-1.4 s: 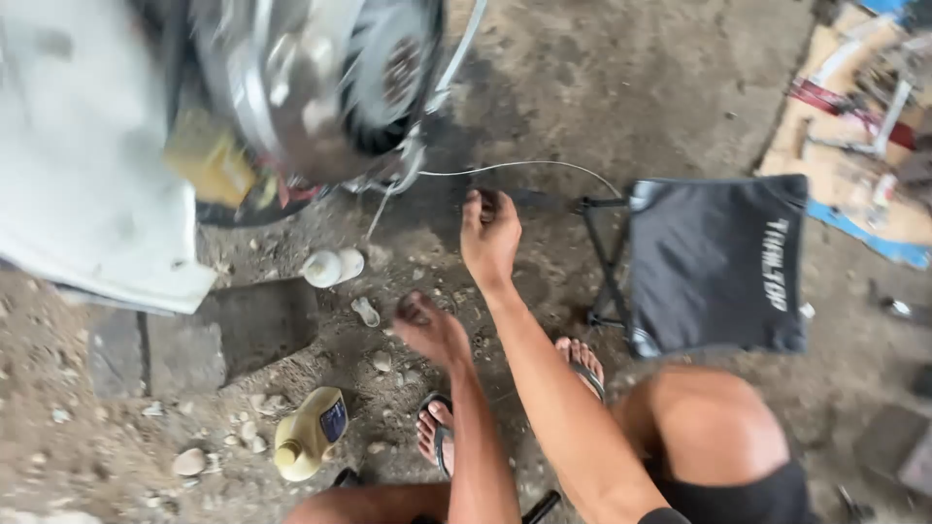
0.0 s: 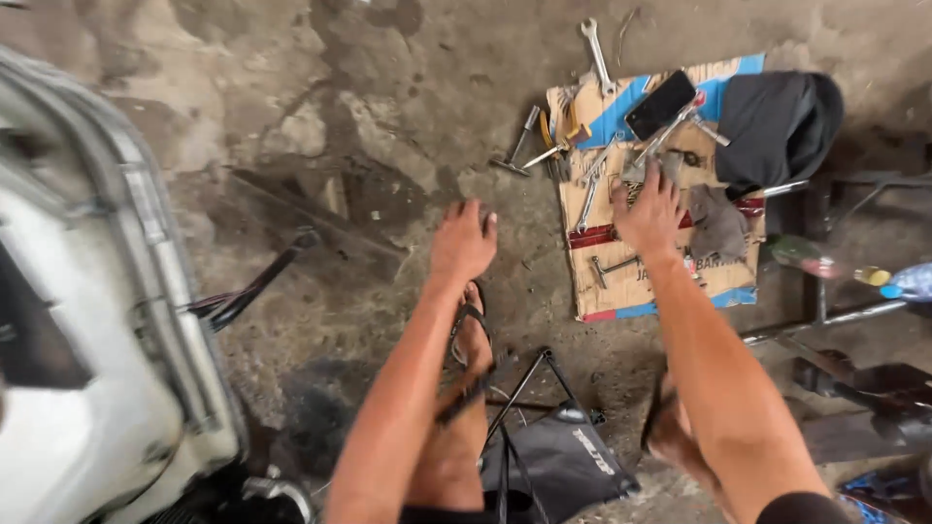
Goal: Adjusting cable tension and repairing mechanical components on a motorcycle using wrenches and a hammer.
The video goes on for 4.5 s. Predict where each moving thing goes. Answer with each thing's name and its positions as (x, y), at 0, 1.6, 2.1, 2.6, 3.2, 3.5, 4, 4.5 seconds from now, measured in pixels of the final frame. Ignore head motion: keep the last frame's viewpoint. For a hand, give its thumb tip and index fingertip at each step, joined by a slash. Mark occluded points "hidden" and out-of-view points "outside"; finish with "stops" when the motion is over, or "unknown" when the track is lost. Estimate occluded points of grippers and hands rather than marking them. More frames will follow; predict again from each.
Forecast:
left hand: (493, 218)/(479, 207) (555, 227)/(529, 226) (464, 223)/(439, 261) (519, 284)/(506, 256) (530, 249)/(522, 221) (535, 243)/(529, 224) (546, 243)/(539, 222) (534, 235)/(529, 215)
right hand: (618, 186)/(651, 158) (561, 219)/(572, 195) unknown

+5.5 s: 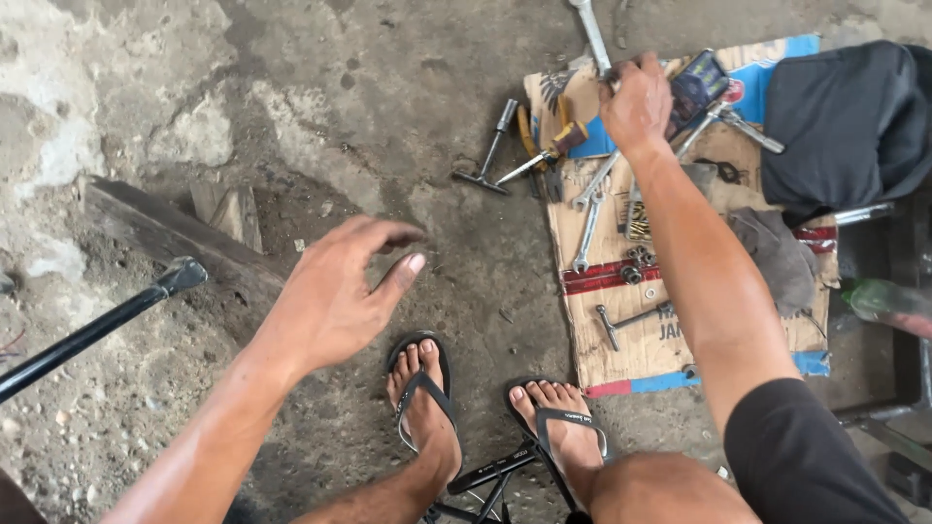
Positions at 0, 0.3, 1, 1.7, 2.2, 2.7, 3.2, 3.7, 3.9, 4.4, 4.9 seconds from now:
large silver combination wrench: (593, 35) (632, 52) outside outside outside outside outside outside outside outside outside
left hand: (420, 264)/(420, 241) (354, 205)/(365, 193) outside outside outside outside outside outside outside outside outside
right hand: (604, 84)/(617, 70) (643, 47)/(657, 64) outside outside outside outside outside outside outside outside outside

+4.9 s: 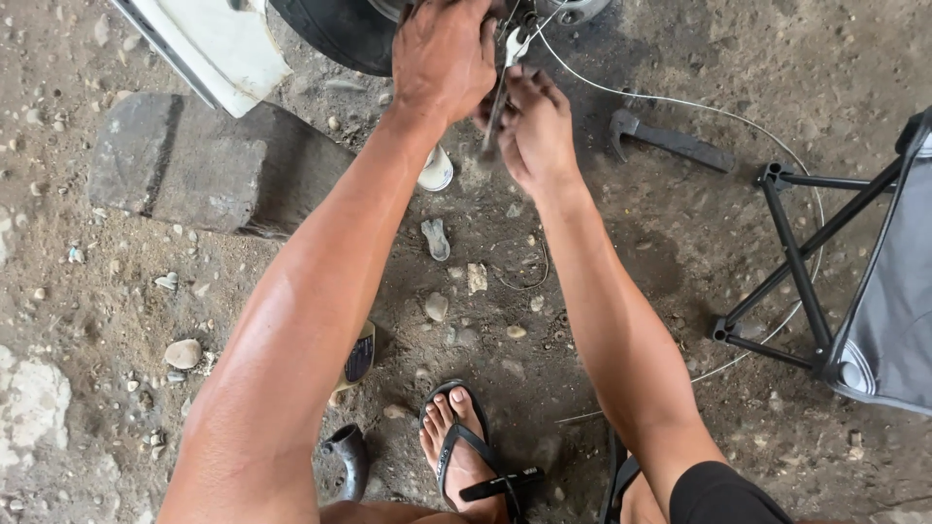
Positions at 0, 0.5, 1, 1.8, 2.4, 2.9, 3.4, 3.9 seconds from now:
large silver combination wrench: (502, 90) (559, 45) (561, 41) (523, 99) (546, 55) (523, 101) (561, 40) (560, 42)
left hand: (487, 24)/(492, 0) (488, 25)/(477, 15) (493, 30)/(473, 9) (483, 24)/outside outside/(466, 41) (466, 20)/(471, 34) (467, 31)/(470, 51) (467, 37)/(472, 57)
right hand: (516, 80)/(506, 81) (567, 56)/(544, 52) (565, 39)/(550, 49) (530, 78)/(516, 84) (551, 53)/(533, 53) (536, 65)/(512, 73) (570, 49)/(557, 70) (571, 48)/(552, 55)

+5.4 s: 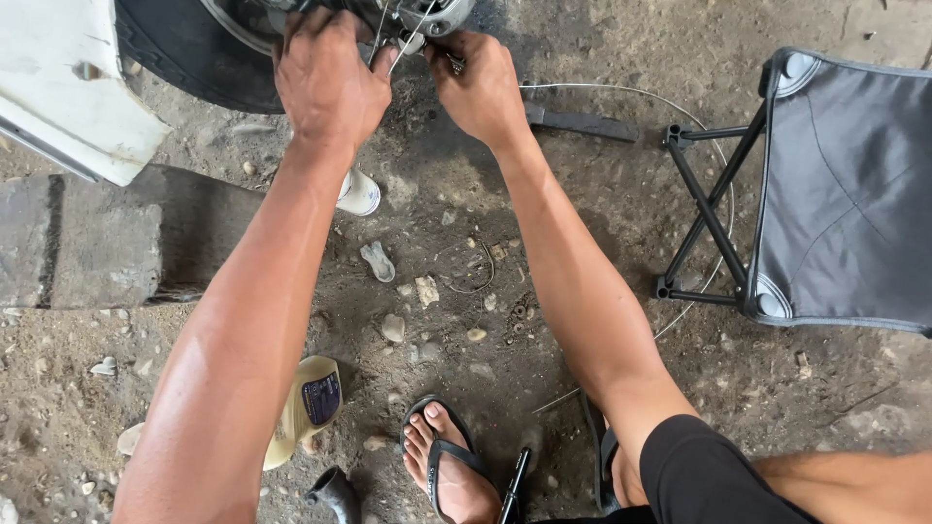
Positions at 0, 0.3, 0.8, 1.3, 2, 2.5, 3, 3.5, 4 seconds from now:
large silver combination wrench: (437, 52) (392, 106) (438, 68) (427, 68) (430, 76) (432, 49) (402, 89) (422, 79) (433, 59)
left hand: (400, 57)/(364, 48) (381, 49)/(357, 45) (377, 50)/(351, 40) (369, 48)/(358, 56) (352, 54)/(358, 75) (355, 49)/(356, 64) (352, 61)/(357, 75) (362, 56)/(363, 76) (350, 59)/(364, 50)
right hand: (435, 54)/(421, 50) (397, 65)/(396, 75) (435, 69)/(422, 63) (422, 66)/(409, 74) (432, 76)/(414, 80) (439, 66)/(439, 93) (407, 82)/(391, 86) (424, 80)/(406, 89) (428, 59)/(430, 88)

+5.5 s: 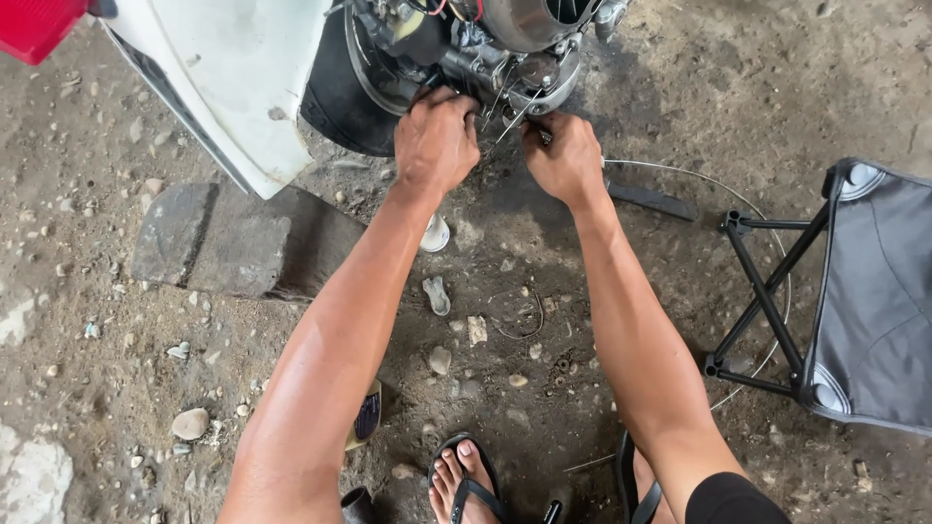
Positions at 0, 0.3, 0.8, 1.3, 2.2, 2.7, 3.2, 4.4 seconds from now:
large silver combination wrench: (533, 122) (494, 145) (532, 144) (526, 132) (532, 128) (494, 153) (515, 146) (489, 157)
right hand: (533, 135)/(535, 154) (498, 144)/(488, 149) (531, 142)/(513, 149) (523, 137)/(511, 148) (529, 133)/(512, 147) (506, 143)/(496, 147) (515, 142)/(502, 156) (497, 144)/(489, 157)

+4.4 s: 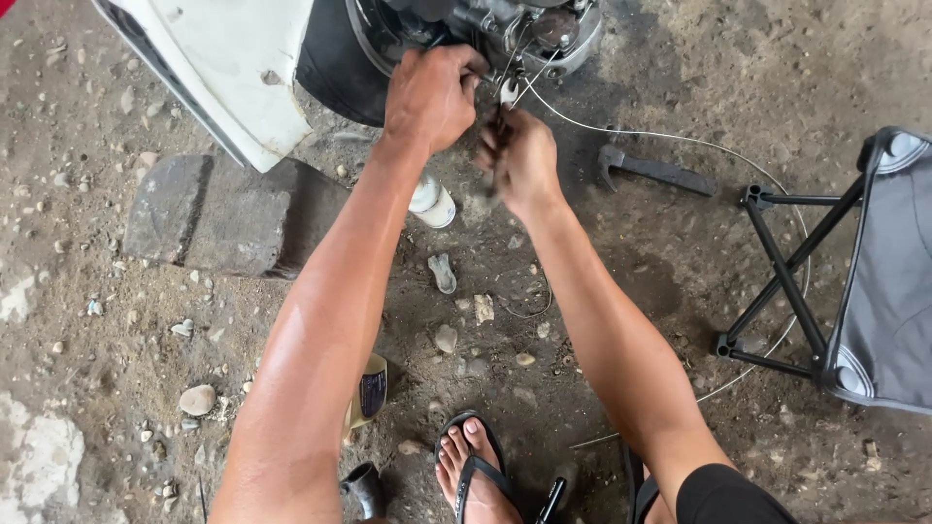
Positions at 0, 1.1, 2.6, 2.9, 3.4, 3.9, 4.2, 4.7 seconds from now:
large silver combination wrench: (501, 128) (510, 129) (479, 133) (543, 108) (537, 131) (505, 125) (487, 148) (536, 103)
right hand: (510, 114)/(502, 128) (525, 112)/(506, 118) (486, 103)/(482, 111) (542, 104)/(525, 117) (529, 103)/(523, 121) (505, 107)/(511, 115) (492, 119)/(481, 124) (531, 104)/(525, 122)

